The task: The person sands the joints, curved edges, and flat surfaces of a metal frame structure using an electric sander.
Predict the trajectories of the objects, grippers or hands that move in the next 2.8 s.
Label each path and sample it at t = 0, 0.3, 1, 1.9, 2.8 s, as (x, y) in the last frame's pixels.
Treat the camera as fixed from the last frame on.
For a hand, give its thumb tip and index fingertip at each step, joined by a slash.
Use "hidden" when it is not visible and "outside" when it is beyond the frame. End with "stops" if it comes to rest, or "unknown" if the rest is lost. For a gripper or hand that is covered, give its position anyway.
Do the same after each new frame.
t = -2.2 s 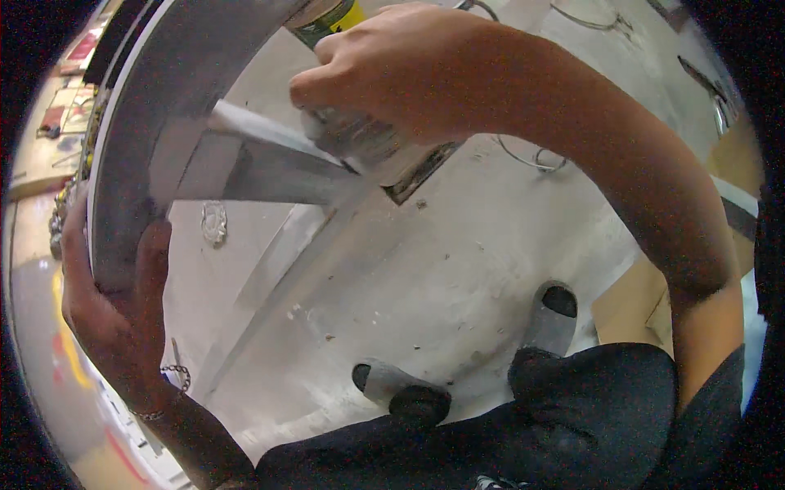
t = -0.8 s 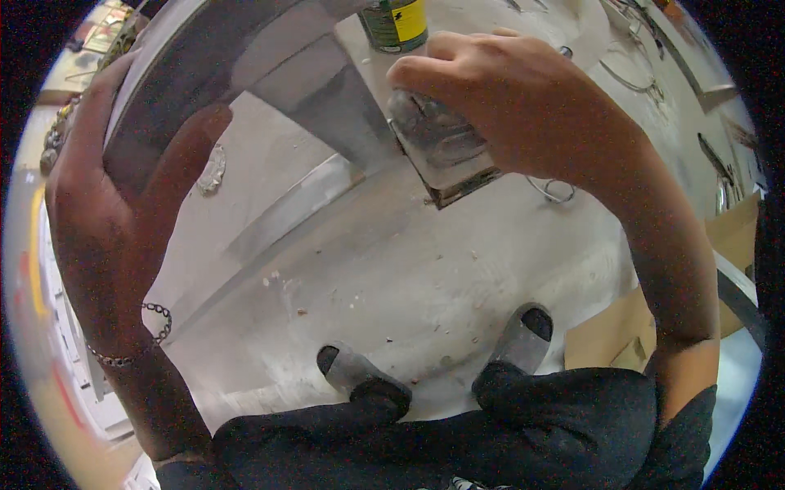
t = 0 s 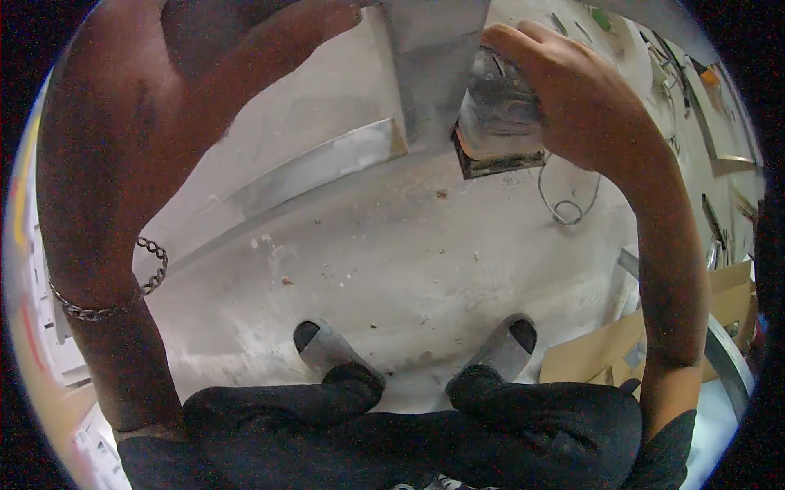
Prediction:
orange and gray electric sander: (500, 113) (497, 103) (503, 126) (522, 132) (509, 127)
right hand: (536, 97)/(492, 39) (522, 75)/(500, 38) (543, 109)/(497, 59) (542, 104)/(527, 71) (517, 80)/(511, 54)

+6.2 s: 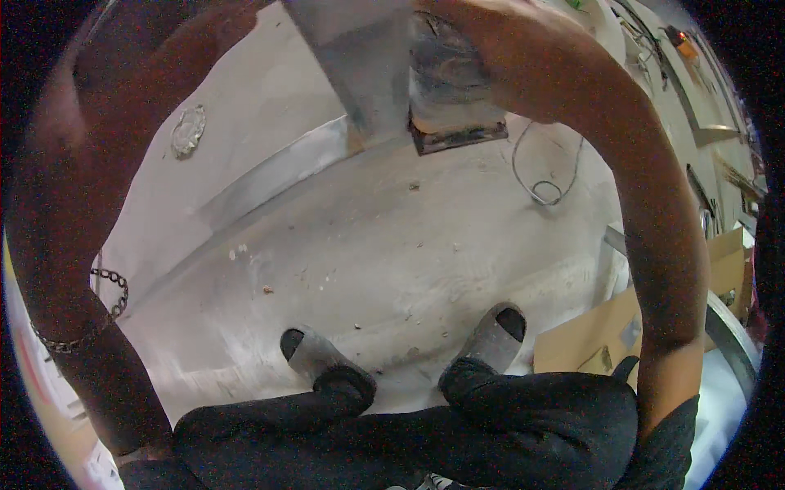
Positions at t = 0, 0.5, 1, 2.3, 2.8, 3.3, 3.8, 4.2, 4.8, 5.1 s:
orange and gray electric sander: (451, 83) (482, 71) (455, 82) (400, 52) (400, 45) (402, 48) (401, 53) (403, 62) (399, 64) (412, 63)
left hand: (172, 45)/outside (192, 42)/outside (175, 44)/outside unknown
right hand: (480, 63)/(451, 18) (520, 83)/(499, 8) (469, 59)/(458, 1) (394, 27)/outside (391, 31)/outside (398, 42)/outside (393, 39)/(390, 3) (420, 53)/outside (405, 75)/(380, 20) (421, 76)/(396, 9)

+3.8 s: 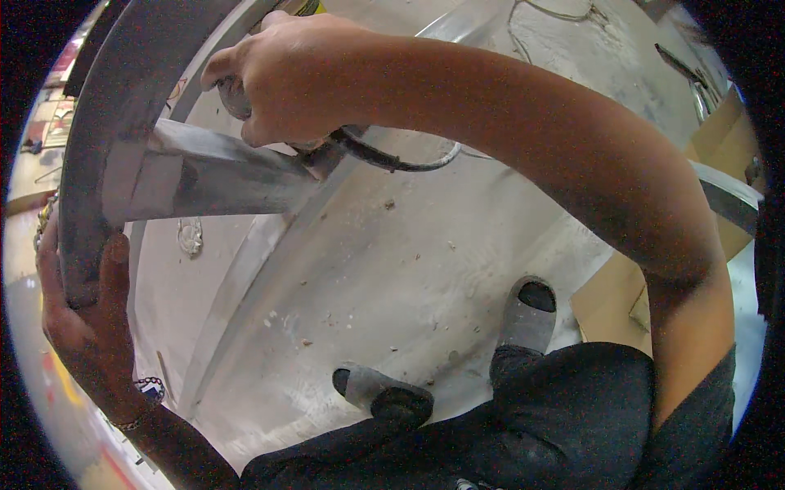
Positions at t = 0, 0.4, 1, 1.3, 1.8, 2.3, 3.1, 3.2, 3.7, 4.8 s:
orange and gray electric sander: (280, 120) (280, 130) (287, 127) (285, 129) (278, 115) (295, 111) (270, 125) (267, 129) (300, 120) (344, 122)
right hand: (262, 117)/(248, 83) (283, 118)/(248, 73) (294, 136)/(252, 99) (294, 138)/(249, 90) (271, 109)/(240, 68) (279, 107)/(263, 59) (250, 140)/(213, 81) (241, 148)/(204, 72) (281, 118)/(245, 74) (418, 107)/(363, 59)

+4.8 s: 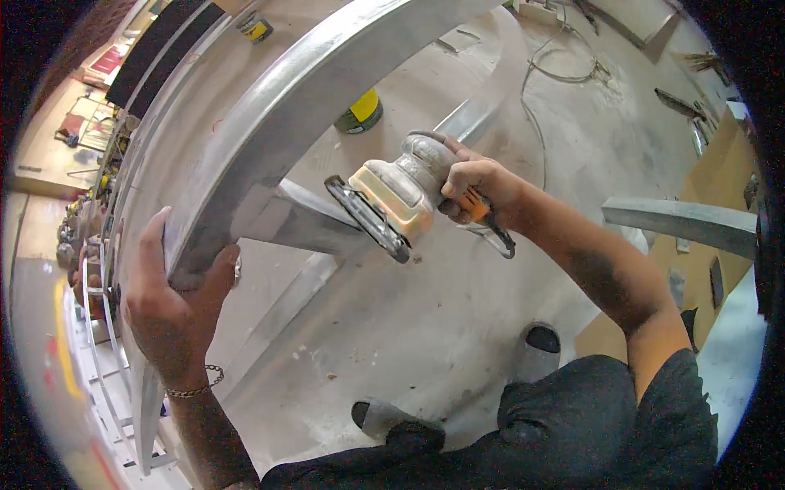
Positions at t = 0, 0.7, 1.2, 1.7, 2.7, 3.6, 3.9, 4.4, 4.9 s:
orange and gray electric sander: (399, 194) (384, 190) (403, 181) (411, 178) (397, 179) (384, 185) (387, 185) (380, 189) (371, 183)
left hand: (222, 251)/(162, 208) (243, 251)/(180, 211) (262, 252)/(193, 216) (276, 247)/(196, 215) (264, 252)/(193, 219) (260, 255)/(188, 220) (258, 256)/(188, 221) (243, 254)/(183, 213) (242, 257)/(182, 214)
right hand: (452, 188)/(412, 144) (427, 175)/(399, 142) (436, 173)/(411, 151) (443, 166)/(429, 168) (428, 169)/(402, 144) (428, 178)/(395, 137) (426, 176)/(398, 140) (426, 178)/(397, 138) (414, 171)/(384, 134)

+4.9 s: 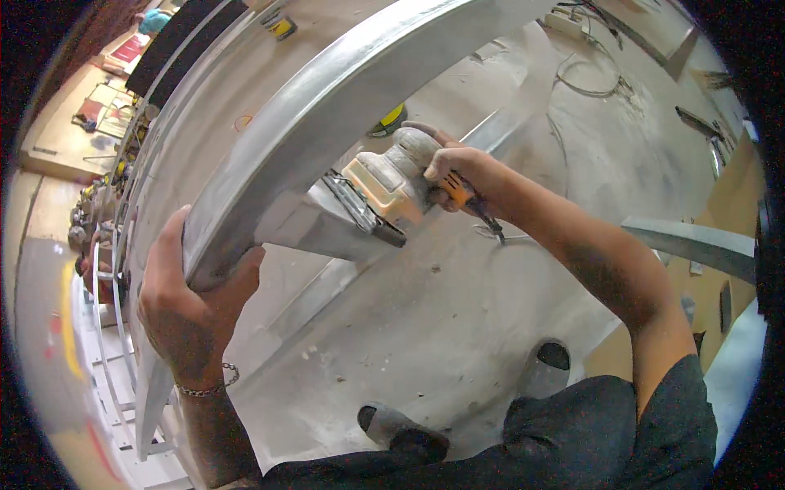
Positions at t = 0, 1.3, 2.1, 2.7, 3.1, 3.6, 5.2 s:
orange and gray electric sander: (386, 184) (394, 153) (377, 175) (370, 166) stops
left hand: (246, 254)/(186, 206) (219, 261)/(170, 211) (217, 255)/(165, 212) (220, 257)/(166, 214) (216, 250)/(168, 216) (219, 257)/(168, 215) (242, 256)/(182, 210)
right hand: (432, 174)/(402, 133) (437, 141)/(415, 132) (411, 164)/(384, 123) (407, 159)/(380, 118) (404, 160)/(378, 121) (408, 163)/(381, 121) (382, 205)/(363, 151)

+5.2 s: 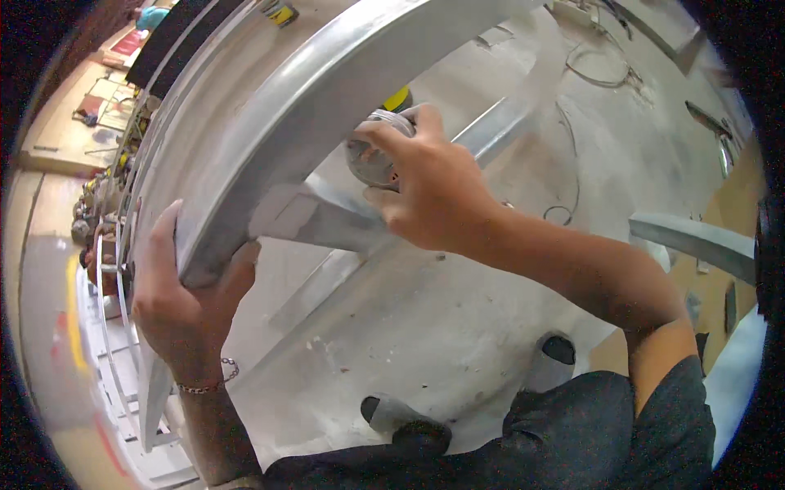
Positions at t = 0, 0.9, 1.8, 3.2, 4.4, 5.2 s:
orange and gray electric sander: (378, 153) (383, 167) (383, 167) (413, 137) (413, 115) (516, 151)
left hand: (242, 250)/(178, 204) (254, 239)/(180, 199) (250, 234)/(185, 199) (214, 247)/(163, 205) (218, 255)/(157, 221) (200, 332)/(141, 299)
right hand: (388, 195)/(368, 138) (374, 185)/(372, 139) (371, 175)/(368, 134) (403, 145)/(399, 107) (440, 158)/(422, 116) (549, 167)/(509, 102)

